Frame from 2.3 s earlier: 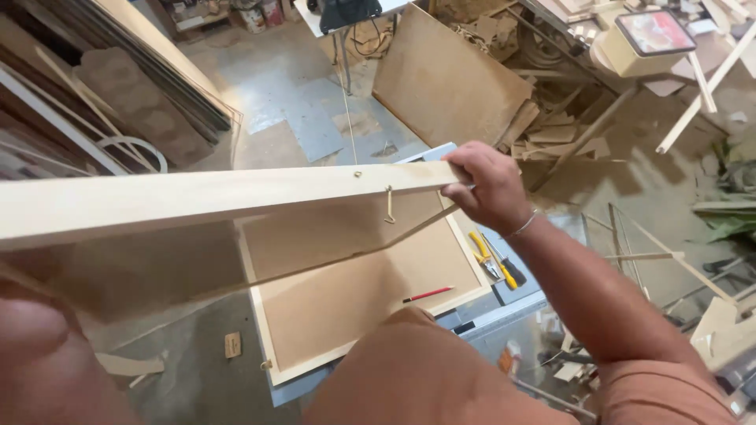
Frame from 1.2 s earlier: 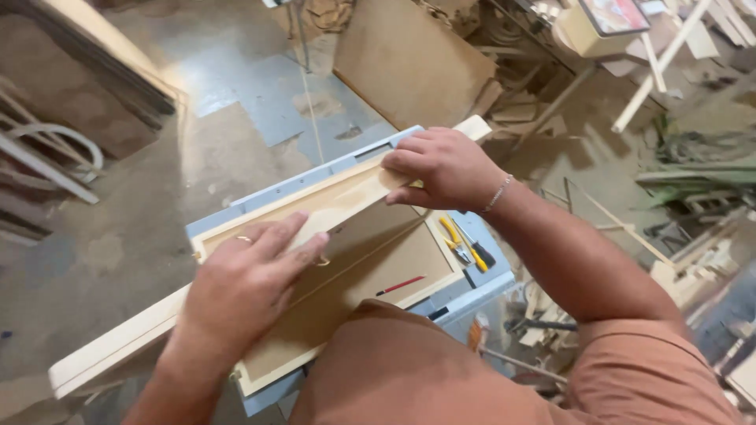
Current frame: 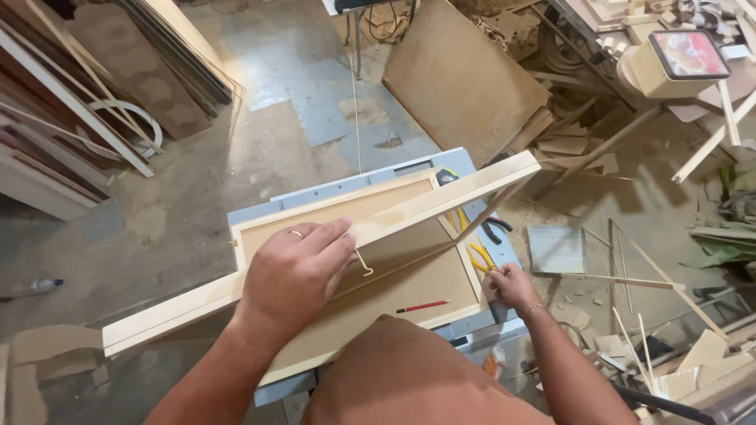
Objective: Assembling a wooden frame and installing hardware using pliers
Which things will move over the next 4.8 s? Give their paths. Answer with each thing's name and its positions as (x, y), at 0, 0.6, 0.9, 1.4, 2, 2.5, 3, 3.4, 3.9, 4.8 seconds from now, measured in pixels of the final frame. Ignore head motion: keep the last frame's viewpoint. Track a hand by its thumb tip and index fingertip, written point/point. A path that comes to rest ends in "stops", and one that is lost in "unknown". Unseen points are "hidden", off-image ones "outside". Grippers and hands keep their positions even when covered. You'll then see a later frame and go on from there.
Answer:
hinged wooden frame case with clear front: (343, 254) (323, 262) (309, 262) (293, 265) (286, 268) (281, 271) (282, 272) (284, 270) (293, 260) (346, 260)
yellow-handled pliers: (483, 260) (479, 333) (454, 337) (416, 282) (419, 283) (426, 283) (428, 284) (424, 283) (445, 285) (440, 284)
left hand: (350, 252)/(353, 243) (349, 256)/(347, 247) (342, 246)/(349, 242) (345, 253)/(349, 238) (349, 258)/(350, 241) (354, 272)/(346, 242) (341, 264)/(345, 242) (347, 266)/(345, 241) (367, 264)/(332, 223) (320, 255)/(319, 251)
right hand: (490, 273)/(496, 276) (495, 305)/(483, 309) (430, 356)/(419, 358) (414, 308)/(416, 318) (418, 307)/(422, 317) (426, 306)/(423, 314) (421, 306)/(424, 310) (416, 304)/(420, 308) (449, 306)/(454, 314) (447, 294)/(451, 288)

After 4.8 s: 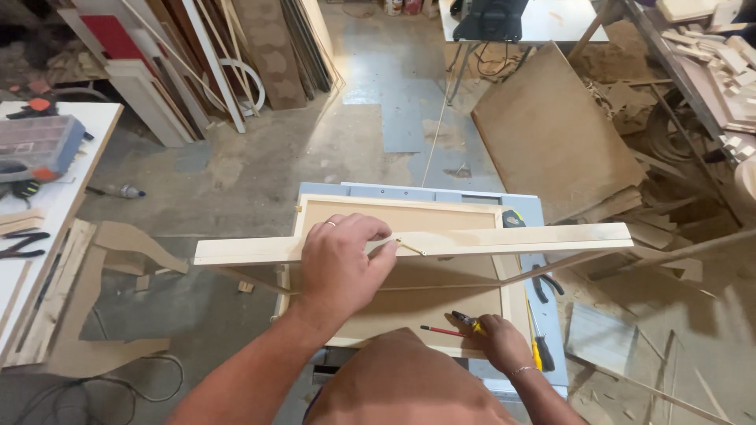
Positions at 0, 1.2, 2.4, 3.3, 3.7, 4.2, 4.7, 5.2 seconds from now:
hinged wooden frame case with clear front: (408, 257) (413, 254) (337, 258) (358, 261) (398, 258) (429, 255) (439, 255) (431, 262)
yellow-handled pliers: (470, 322) (480, 320) (401, 227) (451, 260) (477, 337) (473, 326) (469, 319) (498, 320)
left hand: (387, 244)/(387, 241) (388, 237)/(396, 232) (348, 246)/(357, 242) (387, 263)/(368, 250) (388, 247)/(379, 242) (400, 254)/(407, 238) (413, 258)/(413, 227) (398, 281)/(395, 259)
right hand: (475, 333)/(480, 330) (481, 331)/(483, 327) (440, 220)/(415, 193) (487, 254)/(454, 229) (498, 349)/(478, 323) (491, 336)/(485, 330) (482, 330)/(475, 315) (502, 299)/(510, 270)

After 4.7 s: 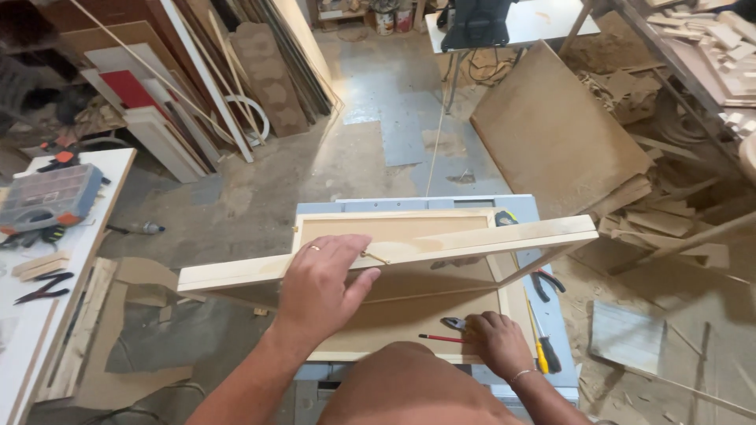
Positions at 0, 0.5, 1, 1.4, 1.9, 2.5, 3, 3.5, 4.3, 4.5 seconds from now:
hinged wooden frame case with clear front: (396, 264) (384, 271) (372, 291) (366, 291) (368, 283) (369, 283) (371, 289) (378, 297) (371, 285) (372, 285)
left hand: (371, 269)/(368, 240) (354, 292)/(350, 272) (358, 332)/(353, 308) (351, 340)/(353, 318) (360, 328)/(354, 299) (365, 324)/(357, 295) (371, 329)/(356, 296) (369, 340)/(348, 299) (373, 326)/(355, 289) (374, 327)/(349, 286)
right hand: (477, 336)/(469, 322) (456, 302)/(461, 273) (404, 311)/(401, 298) (402, 316)/(404, 304) (398, 309)/(402, 288) (392, 303)/(396, 280) (396, 306)/(397, 282) (397, 310)/(396, 285) (399, 293)/(397, 279) (401, 289)/(398, 276)

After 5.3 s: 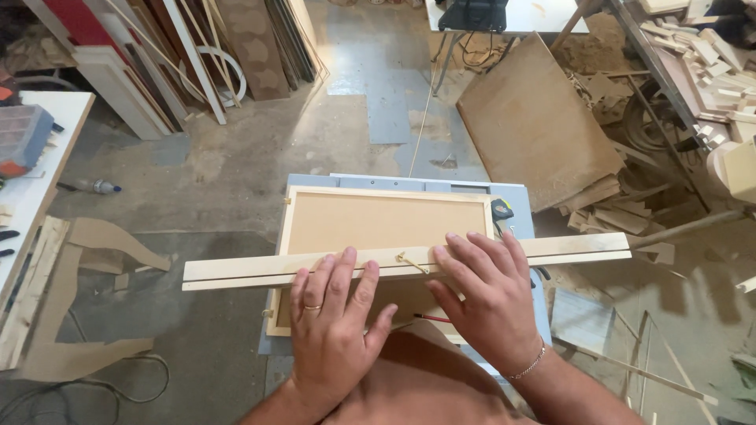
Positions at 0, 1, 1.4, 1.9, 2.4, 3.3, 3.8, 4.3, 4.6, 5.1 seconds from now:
hinged wooden frame case with clear front: (408, 267) (401, 269) (396, 269) (397, 262) (392, 268) (372, 153) (389, 207) (375, 221) (399, 222) (518, 228)
left hand: (395, 302)/(375, 264) (393, 311)/(376, 271) (393, 312)/(375, 265) (395, 306)/(373, 255) (205, 291)/(178, 266) (397, 50)/(325, 22) (499, 249)/(471, 157) (504, 302)/(472, 177) (531, 289)/(472, 197) (548, 270)/(496, 194)
right hand: (432, 276)/(438, 258) (419, 278)/(434, 261) (407, 257)/(441, 269) (429, 272)/(436, 247) (499, 265)/(503, 221) (461, 284)/(467, 270) (414, 302)/(425, 298) (423, 307)/(430, 278) (444, 301)/(446, 285) (490, 253)/(487, 246)

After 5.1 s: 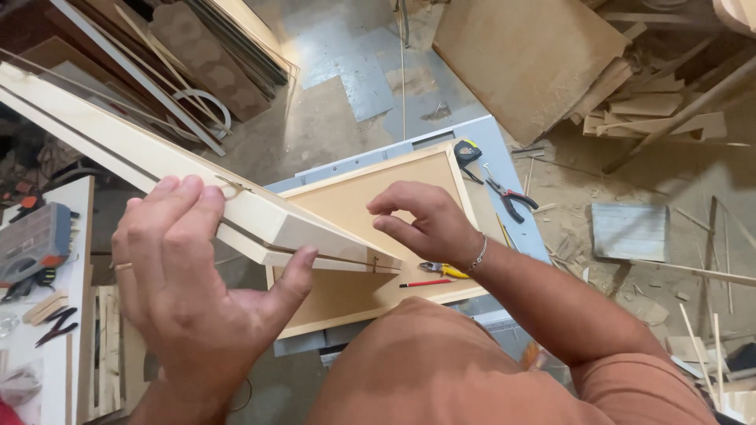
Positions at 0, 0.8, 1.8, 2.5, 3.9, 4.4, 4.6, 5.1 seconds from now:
hinged wooden frame case with clear front: (254, 218) (261, 208) (263, 199) (265, 204) (269, 202) (270, 205) stops
left hand: (311, 248)/(217, 193) (323, 225)/(238, 178) (316, 195)/(249, 175) (312, 201)/(244, 183) (311, 212)/(255, 174) (314, 214)/(256, 172) (315, 215)/(257, 173) (301, 220)/(254, 179)
right hand: (375, 221)/(374, 213) (385, 261)/(384, 274) (393, 270)/(382, 270) (390, 271)/(382, 274) (396, 271)/(385, 270) stops

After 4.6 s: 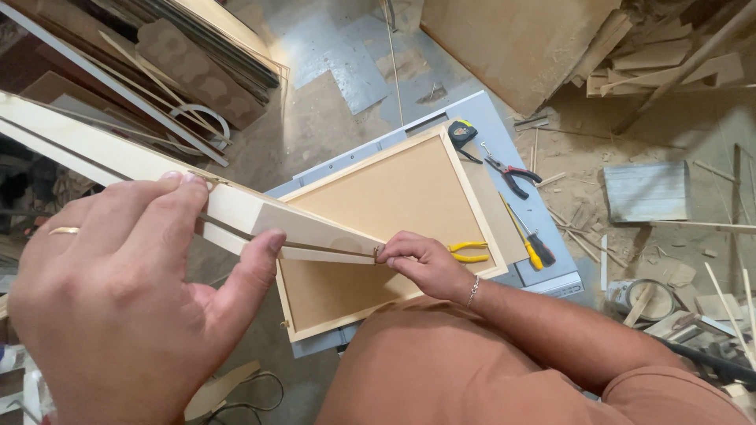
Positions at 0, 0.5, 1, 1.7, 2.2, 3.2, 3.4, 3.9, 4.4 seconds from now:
hinged wooden frame case with clear front: (242, 215) (241, 218) (246, 215) (247, 209) (250, 208) (250, 208) (255, 202) (216, 218) (164, 236)
left hand: (272, 221)/(204, 186) (258, 229)/(202, 193) (286, 241)/(198, 185) (270, 215)/(202, 190) (279, 227)/(200, 189) (275, 240)/(195, 195) (277, 247)/(202, 178) (121, 196)/(93, 97) outside
right hand: (390, 259)/(379, 265) (389, 259)/(378, 265) (392, 258)/(380, 260) (382, 252)/(383, 254) (388, 254)/(378, 255) (389, 258)/(386, 247) (385, 273)/(381, 237) (346, 254)/(347, 207) (319, 245)/(323, 201)

